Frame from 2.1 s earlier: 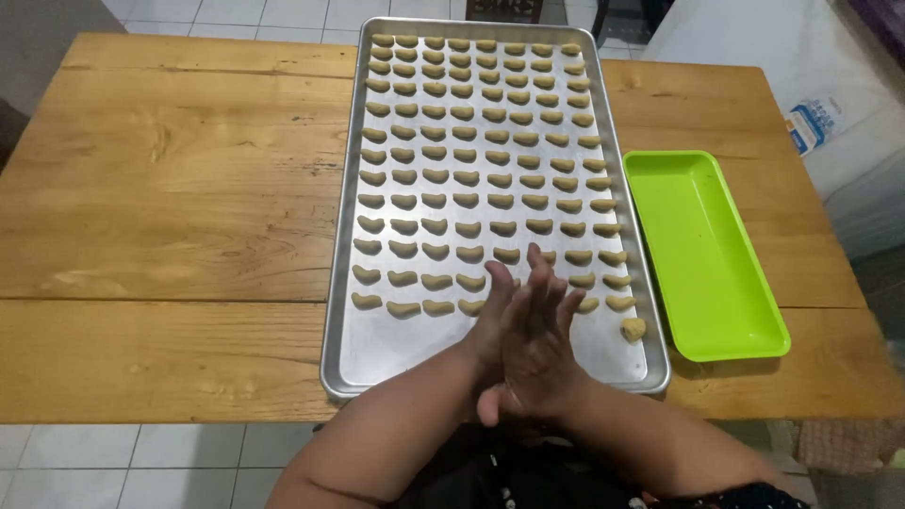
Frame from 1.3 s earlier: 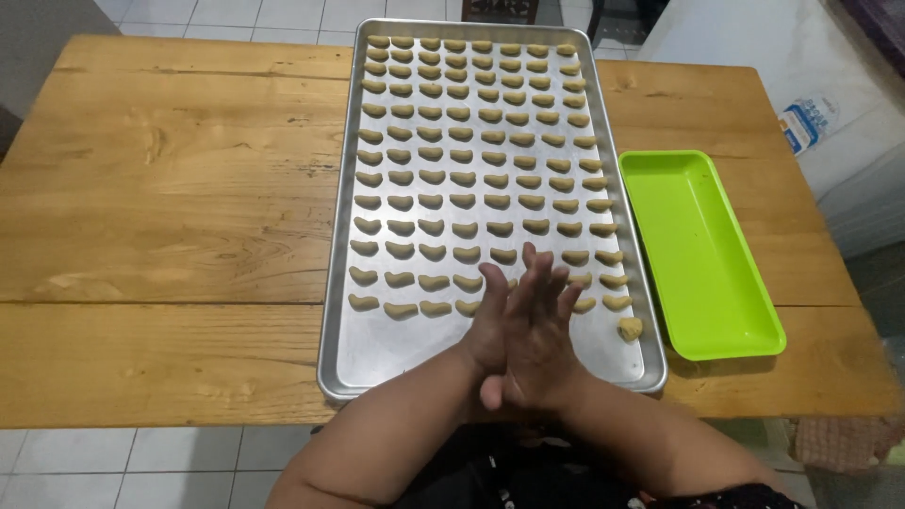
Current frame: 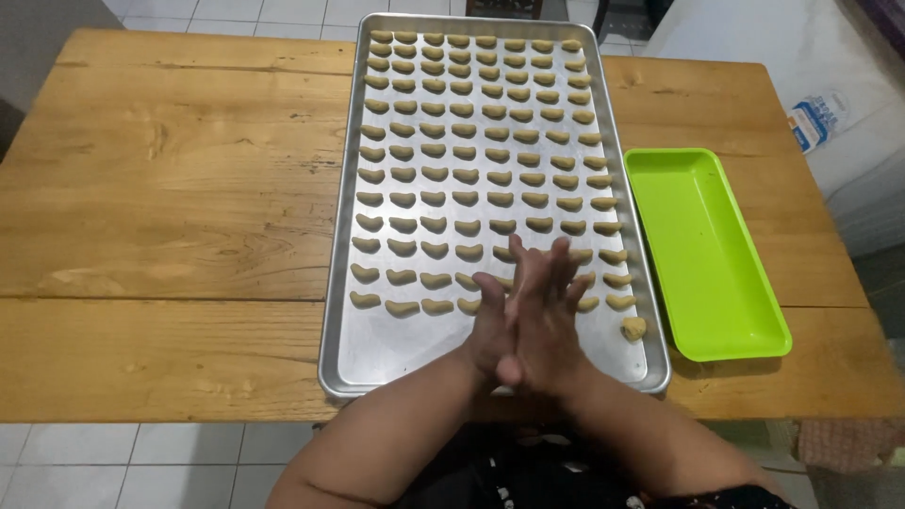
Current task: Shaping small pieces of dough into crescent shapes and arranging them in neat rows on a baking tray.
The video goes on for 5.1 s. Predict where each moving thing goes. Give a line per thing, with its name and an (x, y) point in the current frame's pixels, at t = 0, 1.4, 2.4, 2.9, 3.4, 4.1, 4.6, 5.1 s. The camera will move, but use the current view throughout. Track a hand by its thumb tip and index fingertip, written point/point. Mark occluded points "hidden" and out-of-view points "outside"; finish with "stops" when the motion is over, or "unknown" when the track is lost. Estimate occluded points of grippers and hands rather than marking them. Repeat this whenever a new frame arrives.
crescent-shaped dough piece: hidden (520, 314) (525, 326) (482, 333) stops
rough lump of dough: (633, 327) (633, 327) (633, 327) (633, 327) (633, 327) (633, 327) (640, 326) (610, 329)
left hand: (473, 271)/(571, 252) (437, 255)/(519, 235) (474, 361)/(472, 323) (444, 407)/(439, 391) (444, 405)/(440, 389) (398, 318)/(397, 304) (411, 327)/(411, 288) (600, 342)/(584, 283)
right hand: (492, 388)/(537, 253) (522, 343)/(540, 292) (529, 340)/(524, 320) (485, 338)/(484, 331) (480, 337)/(476, 330) (520, 339)/(517, 320) (637, 349)/(640, 322) (607, 341)/(604, 313)

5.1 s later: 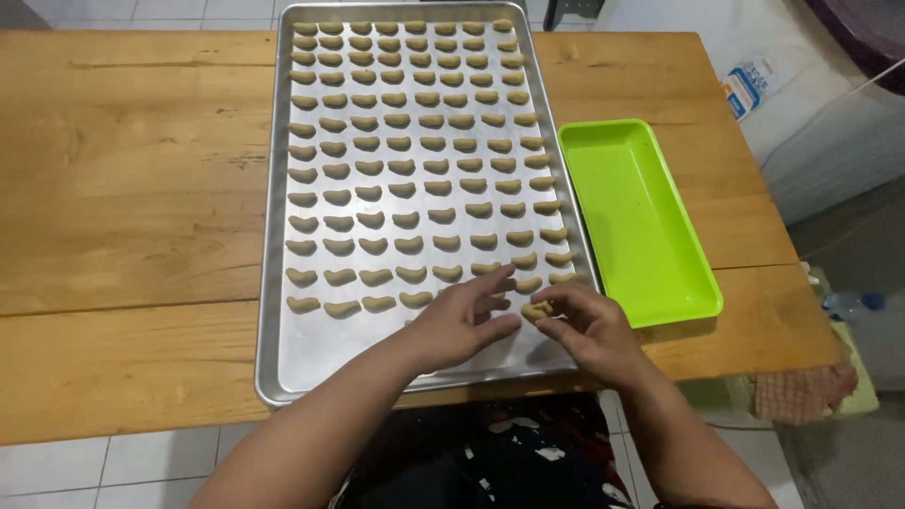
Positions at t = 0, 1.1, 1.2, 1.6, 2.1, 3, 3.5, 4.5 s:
rough lump of dough: (536, 311) (521, 304) (520, 307) (520, 308) (519, 308) (501, 343) stops
small dough ball: hidden hidden hidden hidden hidden (514, 323) (490, 323) (443, 324)
left hand: (522, 324)/(511, 268) (501, 296)/(515, 289) (499, 293)/(513, 291) (506, 297)/(516, 294) (491, 294)/(508, 293) (496, 266)/(511, 264) (456, 270)/(467, 251) (409, 258)/(474, 257)
right hand: (538, 323)/(532, 296) (521, 321)/(521, 286) (508, 333)/(516, 287) (495, 317)/(496, 305) (533, 308)/(519, 286) (517, 321)/(518, 306) (518, 321)/(516, 308) (514, 339)/(510, 334)

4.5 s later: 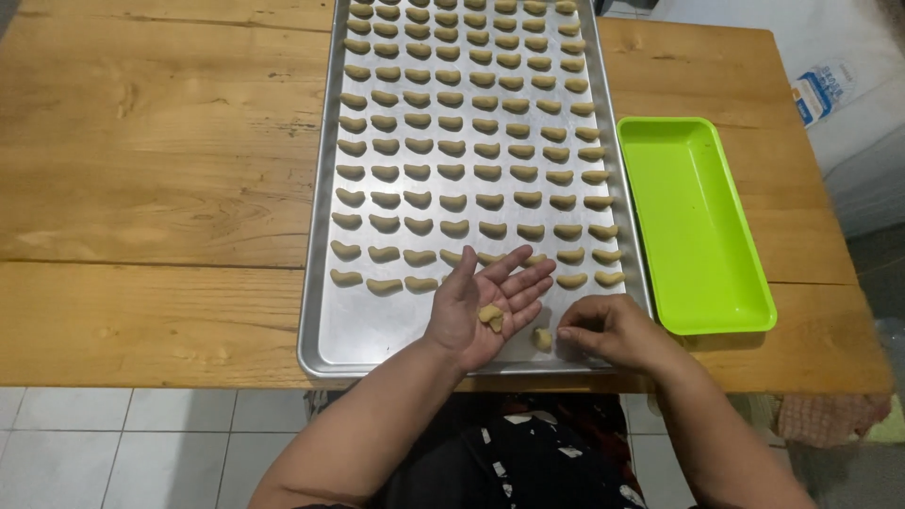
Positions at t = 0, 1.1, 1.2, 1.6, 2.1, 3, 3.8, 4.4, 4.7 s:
left hand: (463, 245)/(528, 250) (459, 181)/(551, 188) (453, 305)/(470, 167) (458, 179)/(517, 201) (433, 173)/(499, 175) (446, 163)/(534, 187) (439, 168)/(542, 180) (444, 160)/(540, 157) (417, 199)/(513, 161)
right hand: (560, 339)/(556, 333) (504, 224)/(521, 123) (465, 272)/(478, 149) (444, 306)/(449, 196) (442, 265)/(457, 177) (466, 212)/(505, 138) (466, 235)/(519, 134) (431, 340)/(470, 198) (466, 212)/(521, 151)

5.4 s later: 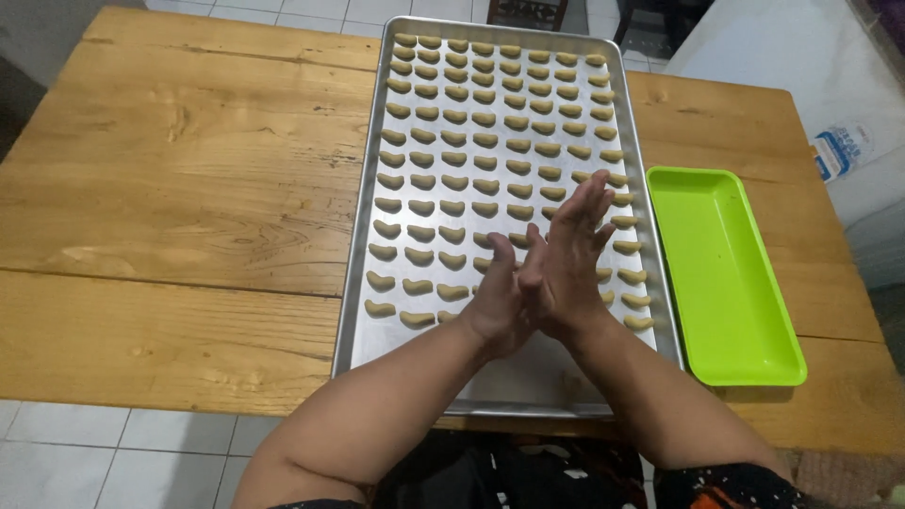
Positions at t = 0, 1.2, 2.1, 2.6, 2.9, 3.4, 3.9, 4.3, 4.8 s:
left hand: (462, 288)/(565, 203) (503, 264)/(596, 201) (471, 232)/(566, 232) (463, 220)/(553, 224) (484, 226)/(568, 221) (476, 216)/(578, 227) (472, 213)/(592, 201) (480, 222)/(566, 226) (524, 228)/(604, 230)
right hand: (517, 257)/(584, 186) (509, 307)/(579, 189) (475, 374)/(520, 239) (480, 376)/(521, 241) (472, 371)/(519, 232) (484, 370)/(525, 241) (505, 285)/(575, 194) (509, 302)/(577, 196) (507, 316)/(576, 196)

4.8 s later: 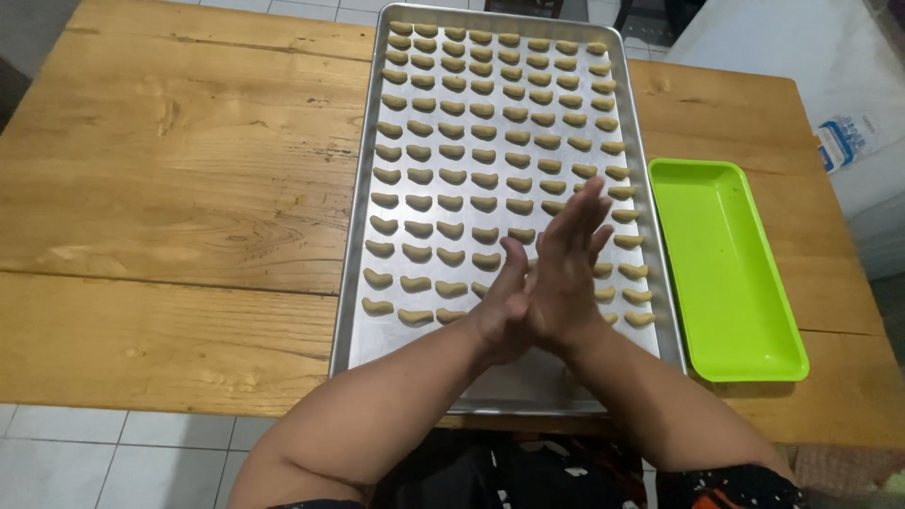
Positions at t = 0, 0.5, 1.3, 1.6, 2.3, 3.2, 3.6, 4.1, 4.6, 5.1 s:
left hand: (524, 232)/(606, 233) (487, 216)/(589, 242) (464, 219)/(538, 233) (476, 359)/(531, 219) (493, 228)/(566, 232) (488, 243)/(558, 250) (479, 224)/(580, 228) (486, 222)/(581, 229) (469, 217)/(567, 237) (444, 217)/(537, 220)
right hand: (508, 320)/(578, 198) (476, 384)/(514, 245) (477, 357)/(501, 240) (495, 337)/(545, 220) (524, 286)/(573, 190) (495, 340)/(550, 224) (498, 341)/(558, 219) (470, 401)/(516, 260) (490, 304)/(534, 220) (477, 388)/(499, 268)

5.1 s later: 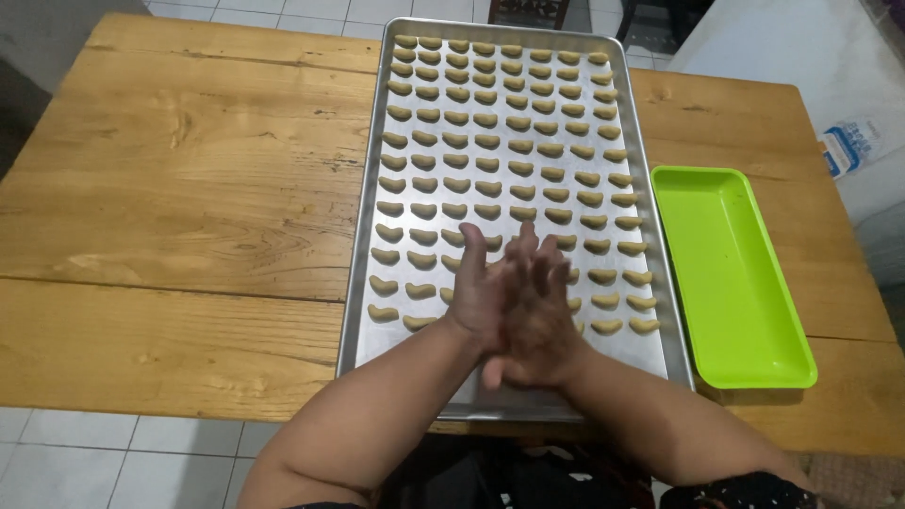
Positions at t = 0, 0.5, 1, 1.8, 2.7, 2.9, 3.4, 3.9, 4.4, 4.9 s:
left hand: (448, 220)/(541, 224) (481, 247)/(599, 206) (503, 241)/(595, 228) (492, 243)/(568, 239) (475, 388)/(556, 237) (468, 235)/(572, 239) (466, 263)/(562, 212) (470, 232)/(570, 242) (455, 228)/(551, 218) (468, 253)/(561, 232)
right hand: (481, 390)/(503, 271) (518, 310)/(574, 204) (504, 301)/(573, 204) (522, 251)/(591, 195) (497, 309)/(563, 224) (509, 340)/(557, 224) (517, 303)/(568, 195) (590, 280)/(567, 189) (527, 300)/(575, 197) (486, 368)/(545, 230)

